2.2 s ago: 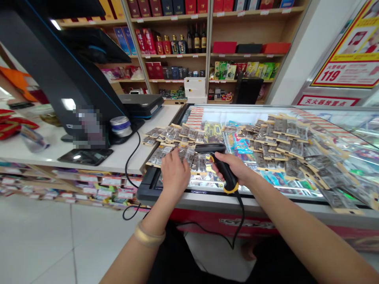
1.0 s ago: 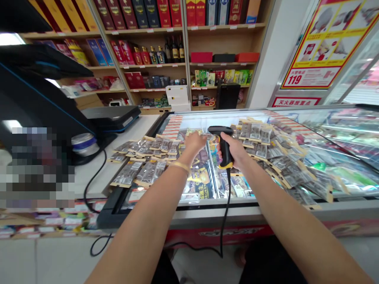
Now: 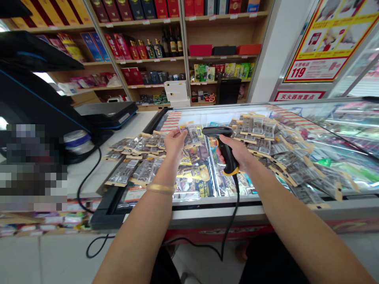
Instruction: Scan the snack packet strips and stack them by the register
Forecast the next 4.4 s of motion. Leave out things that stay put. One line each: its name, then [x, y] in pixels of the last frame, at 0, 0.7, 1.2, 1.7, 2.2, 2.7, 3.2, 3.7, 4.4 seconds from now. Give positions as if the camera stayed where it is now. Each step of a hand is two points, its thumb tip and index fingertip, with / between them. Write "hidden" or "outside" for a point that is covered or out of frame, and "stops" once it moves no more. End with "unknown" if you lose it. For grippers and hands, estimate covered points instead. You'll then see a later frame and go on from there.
black and yellow barcode scanner: [225, 147] [222, 153] [199, 156] [171, 170] [187, 165] [278, 157] [308, 153] [271, 158] [234, 170]
clear snack packet strip with tan edges: [193, 135] [191, 135] [151, 143] [135, 170] stops
clear snack packet strip with tan edges: hidden hidden hidden hidden hidden hidden [250, 125] [210, 125] [196, 139]
clear snack packet strip with tan edges: hidden hidden hidden hidden hidden hidden hidden [205, 158] [197, 172]
left hand: [187, 130]/[182, 130] [185, 130]/[182, 130] [149, 134]/[147, 135] [135, 163]/[130, 160] [138, 151]/[135, 144] [228, 130]/[225, 131] [254, 126]/[238, 128] [205, 129]/[205, 134] [195, 143]/[193, 146]
right hand: [217, 135]/[217, 144] [211, 142]/[212, 150] [189, 143]/[189, 154] [160, 158]/[160, 170] [179, 154]/[177, 165] [269, 139]/[262, 150] [303, 135]/[292, 146] [264, 141]/[257, 151] [226, 157]/[223, 165]

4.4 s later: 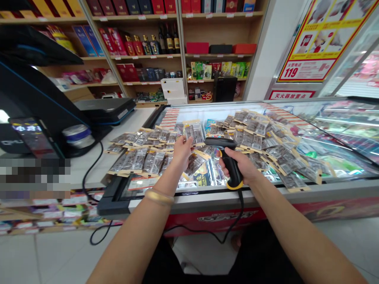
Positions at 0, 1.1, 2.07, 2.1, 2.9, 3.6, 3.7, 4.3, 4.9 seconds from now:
black and yellow barcode scanner: [229, 159] [183, 144] [211, 150] [215, 153] [239, 176] [234, 181] [234, 181] [230, 178] [183, 158]
clear snack packet strip with tan edges: [194, 133] [132, 129] [135, 139] stops
clear snack packet strip with tan edges: [196, 164] [196, 164] [196, 164] [196, 164] [193, 152] [191, 150] [191, 149] [189, 152] [153, 157]
left hand: [193, 137]/[191, 139] [131, 133]/[133, 136] [169, 142]/[168, 139] [176, 146]/[174, 143] [189, 149]/[190, 153] [185, 148]/[185, 151] [185, 148]/[185, 151] [180, 148]/[182, 149] [148, 154]/[145, 145]
right hand: [222, 148]/[219, 156] [176, 133]/[173, 141] [203, 138]/[199, 147] [208, 140]/[204, 149] [233, 164]/[226, 171] [226, 171]/[223, 178] [225, 171]/[223, 178] [221, 167]/[220, 173] [174, 148]/[172, 158]

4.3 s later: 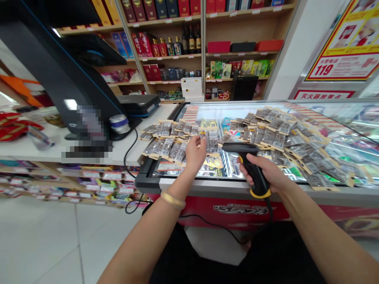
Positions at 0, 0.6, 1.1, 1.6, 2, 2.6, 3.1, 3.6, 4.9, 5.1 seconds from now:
black and yellow barcode scanner: [251, 166] [206, 146] [225, 141] [253, 141] [251, 143] [251, 145] [246, 144] [219, 141] [301, 151] [351, 176]
clear snack packet strip with tan edges: [209, 143] [176, 145] [173, 145] [174, 144] [174, 144] [174, 144] [174, 144] [174, 144] hidden hidden
clear snack packet strip with tan edges: hidden hidden hidden [227, 140] [215, 126] [213, 126] [211, 124] [161, 130] hidden hidden
left hand: [203, 137]/[203, 139] [173, 141]/[170, 134] [185, 132]/[184, 125] [231, 141]/[221, 139] [218, 125]/[216, 126] [212, 124]/[213, 124] [211, 122]/[212, 123] [158, 125]/[160, 124] [247, 142]/[246, 137] [270, 153]/[261, 143]
right hand: [243, 155]/[240, 163] [198, 136]/[196, 145] [219, 131]/[216, 139] [247, 130]/[243, 137] [246, 131]/[240, 140] [242, 133]/[240, 143] [239, 132]/[236, 141] [211, 130]/[210, 139] [299, 135]/[283, 145] [356, 160]/[324, 165]

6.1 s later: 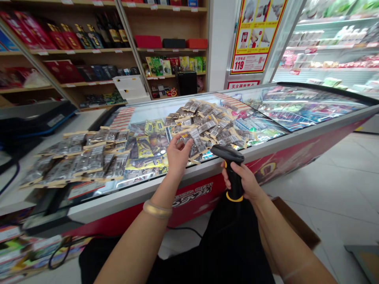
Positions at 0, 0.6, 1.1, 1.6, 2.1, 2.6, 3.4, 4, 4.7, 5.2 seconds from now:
black and yellow barcode scanner: [233, 170] [215, 171] [169, 161] [112, 164] [122, 162] [210, 172] [229, 178] [214, 177] [213, 179] [153, 169]
clear snack packet strip with tan edges: [192, 140] [180, 142] [121, 136] [50, 170] [57, 171] [48, 170] [48, 170] [48, 170] [48, 170] hidden
clear snack packet strip with tan edges: hidden hidden hidden hidden hidden [187, 153] [190, 146] [182, 143] [183, 141] [106, 143]
left hand: [193, 140]/[184, 137] [177, 139]/[171, 135] [115, 132]/[114, 127] [38, 164]/[45, 161] [40, 166]/[46, 161] [167, 150]/[164, 143] [187, 149]/[186, 148] [181, 147]/[180, 146] [182, 146]/[180, 146] [77, 150]/[78, 142]
right hand: [230, 162]/[224, 167] [207, 167]/[206, 171] [161, 151]/[163, 159] [95, 153]/[104, 163] [105, 152]/[111, 160] [208, 164]/[203, 168] [227, 170]/[221, 176] [209, 170]/[205, 176] [208, 171]/[206, 177] [139, 159]/[147, 166]

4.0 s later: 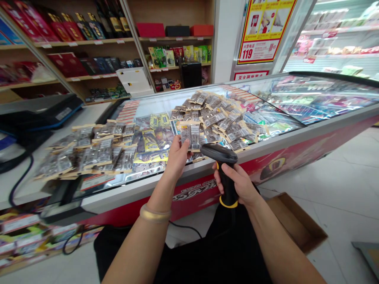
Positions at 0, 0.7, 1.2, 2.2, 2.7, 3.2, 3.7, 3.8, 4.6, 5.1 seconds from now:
black and yellow barcode scanner: [225, 171] [224, 174] [163, 162] [182, 160] [244, 174] [241, 177] [233, 177] [232, 177] [222, 175] [143, 155]
clear snack packet strip with tan edges: [189, 136] [190, 134] [113, 136] [103, 148] stops
clear snack packet strip with tan edges: hidden hidden hidden hidden [199, 147] [197, 145] [195, 143] [194, 143] [180, 139] [48, 145]
left hand: [189, 140]/[187, 140] [189, 139]/[188, 139] [85, 142]/[86, 134] [126, 144]/[119, 133] [196, 146]/[185, 137] unknown
right hand: [221, 164]/[215, 170] [220, 165]/[215, 171] [149, 151]/[156, 159] [175, 148]/[175, 156] [243, 162]/[233, 169] [238, 167]/[229, 172] [226, 170]/[221, 174] [225, 169]/[220, 174] [215, 166]/[211, 169] [123, 144]/[136, 153]

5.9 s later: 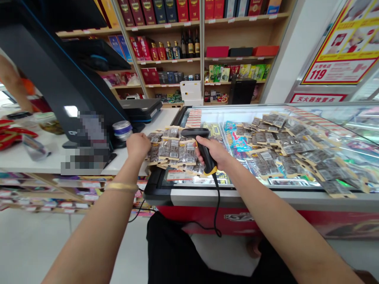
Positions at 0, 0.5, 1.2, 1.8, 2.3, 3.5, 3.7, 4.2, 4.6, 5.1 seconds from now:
black and yellow barcode scanner: [203, 148] [283, 169] [334, 207] [330, 205] [328, 206] [200, 150] [204, 149] [262, 156] outside outside
clear snack packet strip with tan edges: [153, 145] [161, 147] hidden hidden hidden hidden hidden hidden hidden hidden
clear snack packet strip with tan edges: hidden hidden [266, 155] [269, 153] [269, 153] [154, 140] [156, 140] [156, 136] [156, 136] hidden
left hand: [146, 139]/[149, 143] [218, 134]/[216, 130] [268, 163]/[249, 140] [267, 154]/[258, 149] [270, 154]/[258, 148] [150, 136]/[151, 138] [153, 137]/[153, 137] [194, 124]/[189, 116] [288, 155]/[281, 146] [323, 150]/[313, 135]
right hand: [193, 136]/[195, 147] [283, 157]/[267, 162] [333, 195]/[311, 198] [330, 195]/[305, 197] [325, 193]/[305, 197] [192, 137]/[191, 148] [195, 137]/[195, 147] [256, 141]/[250, 151] outside/[353, 182] outside

